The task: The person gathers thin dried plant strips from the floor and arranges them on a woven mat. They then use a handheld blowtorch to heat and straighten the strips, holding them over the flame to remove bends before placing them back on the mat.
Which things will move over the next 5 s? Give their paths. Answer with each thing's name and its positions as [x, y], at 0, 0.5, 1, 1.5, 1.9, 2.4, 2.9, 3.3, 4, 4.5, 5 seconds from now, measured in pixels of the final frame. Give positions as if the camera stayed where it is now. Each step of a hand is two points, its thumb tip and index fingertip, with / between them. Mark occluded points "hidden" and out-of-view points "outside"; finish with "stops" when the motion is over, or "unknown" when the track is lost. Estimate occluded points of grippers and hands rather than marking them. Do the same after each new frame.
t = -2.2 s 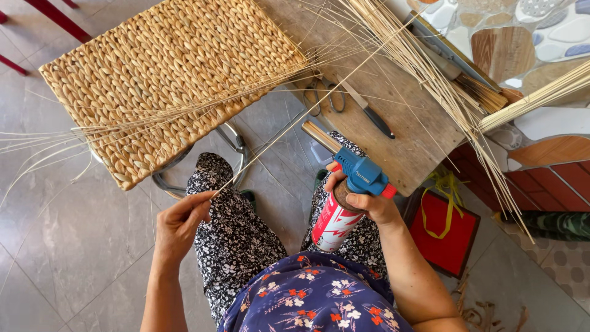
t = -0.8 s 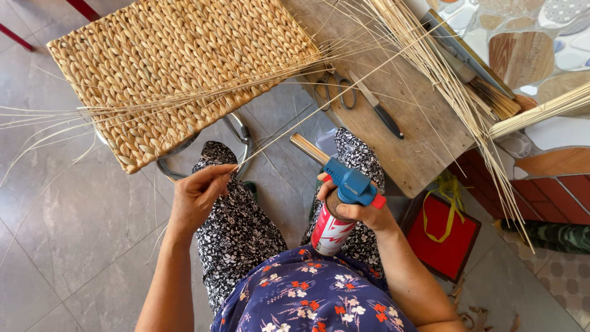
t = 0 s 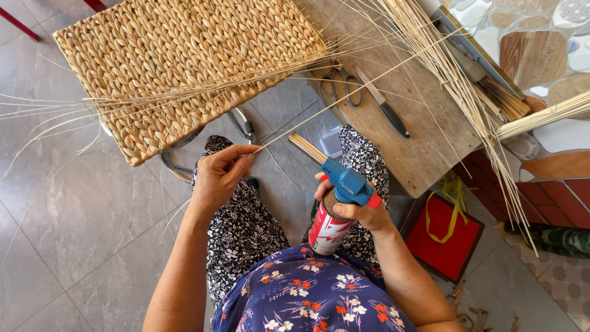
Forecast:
blue blowtorch on red and white gas canister: [339, 197] [349, 190] [359, 185] [340, 181] [338, 156] [352, 172] [348, 191] [363, 169] [360, 165] [358, 161] [328, 192]
long thin dried plant strip: [330, 106] [327, 99] [318, 92] [346, 108] [355, 100] [315, 118] [312, 110] [314, 110] [315, 108] [315, 107] [304, 108]
left hand: [250, 157]/[257, 150] [258, 151]/[263, 146] [264, 150]/[273, 140] [294, 157]/[286, 150] [264, 185]/[268, 177] [227, 184]/[229, 176] [230, 178]/[233, 170] [229, 180]/[231, 172] [229, 181]/[231, 172] [230, 178]/[233, 170] [234, 169]/[236, 163]
right hand: [339, 207]/[324, 181] [351, 198]/[338, 167] [361, 187]/[349, 157] [339, 185]/[327, 148] [338, 158]/[325, 126] [353, 174]/[342, 139] [348, 194]/[333, 167] [365, 166]/[355, 144] [361, 162]/[350, 140] [360, 158]/[348, 137] [327, 201]/[310, 173]

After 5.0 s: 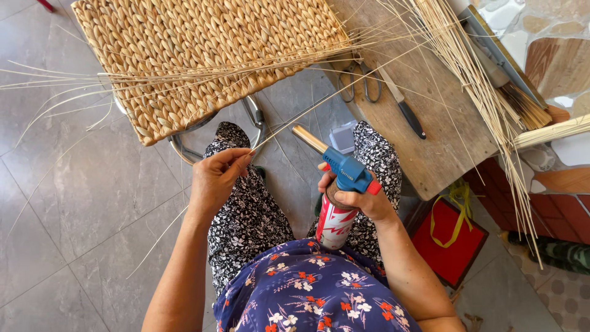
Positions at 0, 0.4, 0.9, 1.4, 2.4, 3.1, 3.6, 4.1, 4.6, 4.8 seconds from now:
blue blowtorch on red and white gas canister: [342, 188] [346, 186] [345, 185] [338, 188] [370, 170] [351, 185] [376, 172] [365, 178] [363, 177] [348, 186]
long thin dried plant strip: [324, 101] [325, 101] [329, 98] [333, 97] [314, 124] [313, 108] [324, 110] [323, 107] stops
left hand: [248, 157]/[251, 151] [252, 154]/[255, 148] [259, 153]/[262, 147] [272, 157]/[278, 150] [249, 167]/[251, 160] [251, 157]/[251, 152] [253, 160]/[253, 154] [254, 159]/[254, 153] [254, 156]/[255, 150] [256, 153]/[256, 147]
right hand: [341, 197]/[325, 168] [345, 193]/[332, 162] [342, 193]/[332, 163] [334, 196]/[325, 161] [369, 173]/[364, 131] [350, 193]/[340, 161] [373, 173]/[369, 142] [362, 181]/[356, 149] [358, 182]/[351, 150] [344, 194]/[334, 163]

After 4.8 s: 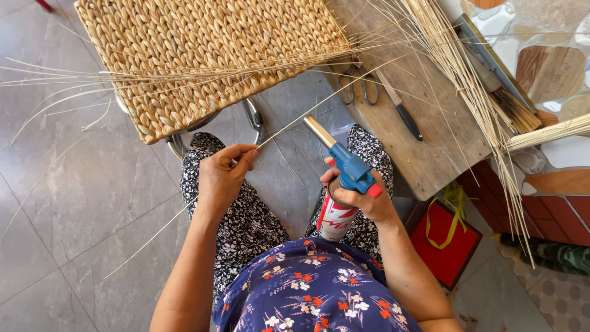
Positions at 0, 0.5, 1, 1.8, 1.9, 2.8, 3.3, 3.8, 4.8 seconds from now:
blue blowtorch on red and white gas canister: [345, 185] [341, 185] [344, 184] [331, 156] [340, 149] [344, 183] [348, 168] [341, 173] [333, 182]
long thin dried plant strip: [317, 106] [316, 104] [318, 105] [345, 102] [319, 124] [310, 91] [315, 92] [313, 93] [311, 88]
left hand: [254, 153]/[255, 147] [256, 149]/[257, 144] [258, 150]/[259, 145] [281, 163]/[285, 150] [267, 168]/[270, 157] [237, 164]/[241, 161] [237, 166]/[243, 162] [239, 164]/[244, 161] [240, 159]/[246, 153]
right hand: [341, 193]/[331, 163] [340, 193]/[330, 162] [343, 189]/[334, 158] [329, 159]/[320, 124] [337, 150]/[329, 116] [343, 188]/[330, 159] [348, 170]/[338, 141] [339, 179]/[327, 150] [332, 189]/[319, 159]

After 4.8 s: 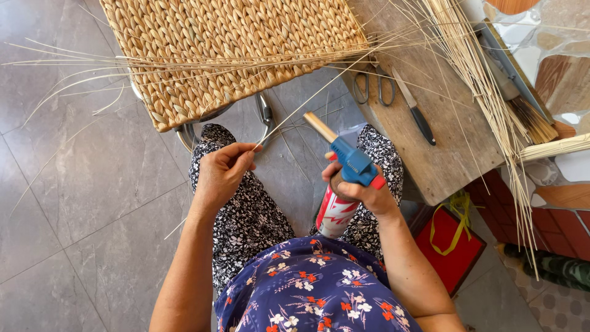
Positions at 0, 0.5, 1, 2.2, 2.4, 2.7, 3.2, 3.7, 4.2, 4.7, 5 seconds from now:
blue blowtorch on red and white gas canister: [345, 181] [331, 190] [335, 179] stops
left hand: [252, 153]/[258, 147] [253, 150]/[256, 149] [257, 153]/[264, 145] [247, 164]/[252, 161] [248, 165]/[253, 161] [248, 164]/[254, 161] [249, 164]/[254, 160] [250, 165]/[255, 161] [249, 164]/[254, 160] [246, 165]/[251, 161] [239, 161]/[239, 156]
right hand: [344, 188]/[331, 157] [327, 201]/[313, 170] [333, 184]/[322, 151] [340, 192]/[325, 163] [338, 188]/[327, 158] [335, 192]/[323, 161] [336, 191]/[324, 161] [336, 192]/[322, 162] [336, 189]/[323, 160] stops

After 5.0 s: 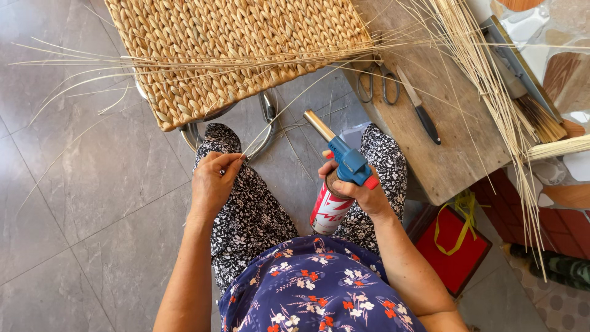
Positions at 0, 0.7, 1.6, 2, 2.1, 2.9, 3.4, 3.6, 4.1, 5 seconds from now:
blue blowtorch on red and white gas canister: [341, 180] [340, 172] [328, 163] [328, 162] [325, 164] [327, 161] [326, 161] [327, 161] [325, 161] [343, 172]
left hand: [241, 160]/[241, 154] [288, 187]/[275, 142] [334, 199]/[317, 148] [335, 198]/[311, 139] [337, 198]/[311, 135] [343, 182]/[308, 126] [344, 181]/[308, 125] [343, 181]/[309, 125] [344, 187]/[310, 121] [352, 206]/[327, 124]
right hand: [338, 185]/[328, 155] [340, 179]/[329, 143] [357, 162]/[371, 158] [355, 162]/[369, 157] [348, 168]/[364, 158] [357, 161]/[353, 166] [347, 162]/[352, 173] [343, 164]/[355, 172] [342, 176]/[355, 158] [327, 180]/[334, 149]

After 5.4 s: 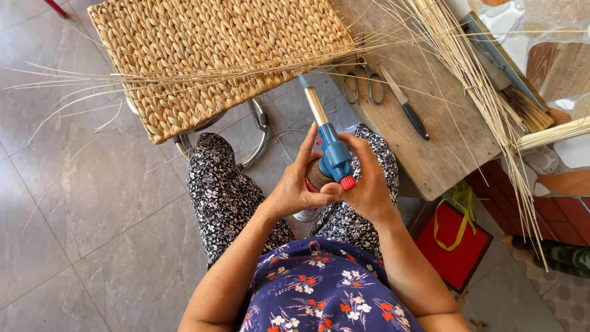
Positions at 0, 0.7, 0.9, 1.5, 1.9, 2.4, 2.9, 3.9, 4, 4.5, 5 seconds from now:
blue blowtorch on red and white gas canister: [326, 168] [327, 170] [327, 171] [327, 170] [328, 171] [326, 171] [344, 179] [354, 186] [353, 187] [329, 197] [328, 182]
left hand: [337, 199]/[312, 125] [339, 199]/[320, 129] [339, 199]/[320, 129] [340, 199]/[321, 129] [341, 200]/[322, 130] [340, 199]/[317, 127] [342, 216]/[332, 136] [201, 151]/[199, 150] [203, 150]/[201, 149] [220, 159]/[221, 148] [221, 162]/[219, 156]
right hand: [321, 193]/[342, 139] [340, 184]/[357, 182] [341, 184]/[358, 183] [344, 185]/[360, 184] [344, 186]/[361, 185] [339, 193]/[362, 171] [332, 188]/[338, 162] [353, 191]/[350, 150] [352, 193]/[348, 151] [324, 203]/[314, 181] [320, 182]/[313, 158]

